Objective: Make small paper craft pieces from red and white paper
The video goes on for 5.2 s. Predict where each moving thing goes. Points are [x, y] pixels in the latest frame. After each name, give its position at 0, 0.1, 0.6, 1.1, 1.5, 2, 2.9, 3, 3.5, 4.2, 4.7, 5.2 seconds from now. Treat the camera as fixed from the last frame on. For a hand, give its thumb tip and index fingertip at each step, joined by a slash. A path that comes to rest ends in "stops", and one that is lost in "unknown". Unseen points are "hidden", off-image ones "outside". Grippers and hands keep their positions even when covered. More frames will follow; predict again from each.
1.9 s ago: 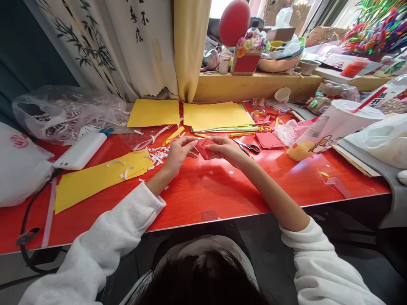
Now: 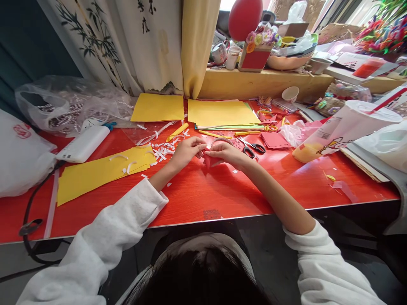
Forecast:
small folded red paper piece: [209, 158] [209, 158] [206, 162] [205, 163] [204, 162] [205, 161] [205, 163] [204, 164] [202, 163] [202, 163] [202, 163] [202, 155]
left hand: [208, 146]/[206, 146] [208, 145]/[204, 149] [205, 147]/[204, 152] [208, 146]/[202, 153] [204, 145]/[200, 152] [206, 150]/[205, 152] [202, 148]/[202, 154] [202, 148]/[201, 154] [205, 146]/[199, 153] [205, 146]/[199, 151] [205, 149]/[199, 154] [209, 152]/[206, 154]
right hand: [205, 152]/[207, 159] [204, 153]/[205, 160] [201, 157]/[203, 165] [200, 160]/[212, 162] [200, 151]/[206, 161] [202, 151]/[209, 159] [199, 155]/[209, 163] [199, 155]/[210, 162] [199, 162]/[213, 161] [201, 161]/[210, 163] [200, 162]/[207, 164] [199, 155]/[206, 159]

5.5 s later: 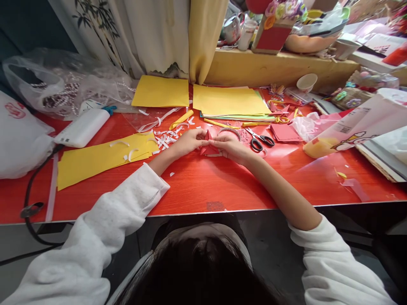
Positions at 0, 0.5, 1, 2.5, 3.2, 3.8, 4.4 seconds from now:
small folded red paper piece: [207, 143] [207, 143] [205, 145] [211, 136] [217, 130] [216, 130] [213, 133]
left hand: [213, 142]/[210, 142] [211, 137]/[205, 140] [208, 136]/[203, 140] [216, 143]/[206, 149] [213, 145]/[219, 141] [213, 137]/[213, 140] [214, 137]/[212, 139]
right hand: [209, 140]/[212, 147] [207, 146]/[207, 148] [209, 152]/[207, 157] [214, 133]/[218, 139] [218, 135]/[217, 130] [216, 143]/[209, 130] [214, 135]/[211, 139]

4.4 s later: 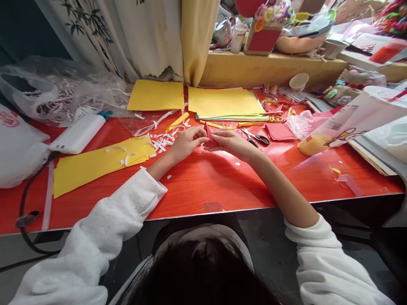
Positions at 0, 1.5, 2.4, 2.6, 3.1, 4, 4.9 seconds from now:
right hand: [209, 136]/[207, 140] [204, 146]/[205, 142] [208, 144]/[206, 136] [209, 143]/[207, 136] [208, 146]/[205, 136] [214, 136]/[208, 139] [207, 137]/[207, 125]

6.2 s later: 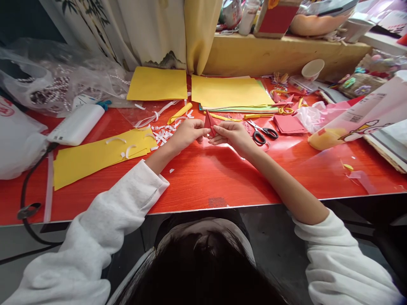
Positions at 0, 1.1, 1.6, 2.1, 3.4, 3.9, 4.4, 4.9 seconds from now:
small folded red paper piece: [209, 125] [206, 123] [204, 128] [203, 130] [206, 139] [205, 133] [208, 133] [206, 137]
right hand: [213, 126]/[212, 132] [208, 134]/[211, 143] [208, 138]/[209, 145] [208, 135]/[210, 144] [206, 145]/[211, 150] [210, 132]/[212, 137] [211, 134]/[212, 129] [208, 137]/[214, 139]

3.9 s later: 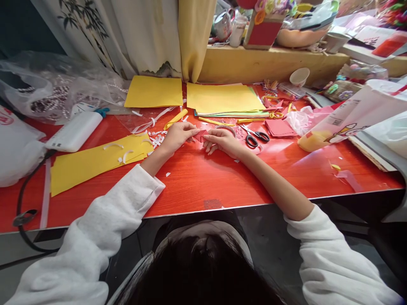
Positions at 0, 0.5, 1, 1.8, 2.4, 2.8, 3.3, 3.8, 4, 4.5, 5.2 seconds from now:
left hand: [204, 129]/[199, 134] [203, 135]/[200, 135] [205, 136]/[201, 141] [208, 139]/[199, 144] [209, 139]/[199, 143] [209, 139]/[200, 143] [209, 139]/[198, 141] [203, 137]/[204, 134] [202, 136]/[201, 135] [200, 136]/[203, 133] [201, 136]/[204, 130]
right hand: [204, 137]/[206, 141] [205, 139]/[206, 134] [202, 141]/[208, 143] [204, 141]/[209, 142] [202, 146]/[208, 147] [205, 140]/[210, 143] [203, 140]/[207, 142] [205, 138]/[205, 135] [205, 139]/[203, 135] [208, 138]/[208, 134] [209, 135]/[206, 131]

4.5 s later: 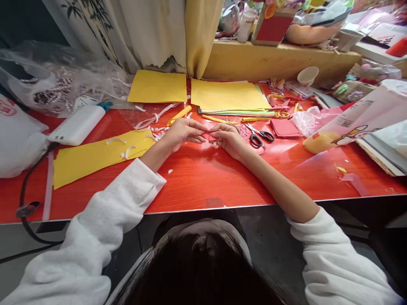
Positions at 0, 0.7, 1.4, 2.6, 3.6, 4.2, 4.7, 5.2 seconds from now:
left hand: [204, 134]/[207, 130] [205, 134]/[209, 128] [204, 130]/[209, 126] [208, 129]/[206, 131] [207, 132]/[203, 138] stops
right hand: [213, 136]/[213, 132] [214, 132]/[211, 129] [216, 133]/[211, 124] [209, 128]/[209, 135] [207, 133]/[209, 139] [206, 132]/[210, 141] [207, 130]/[211, 138] [208, 127]/[212, 137]

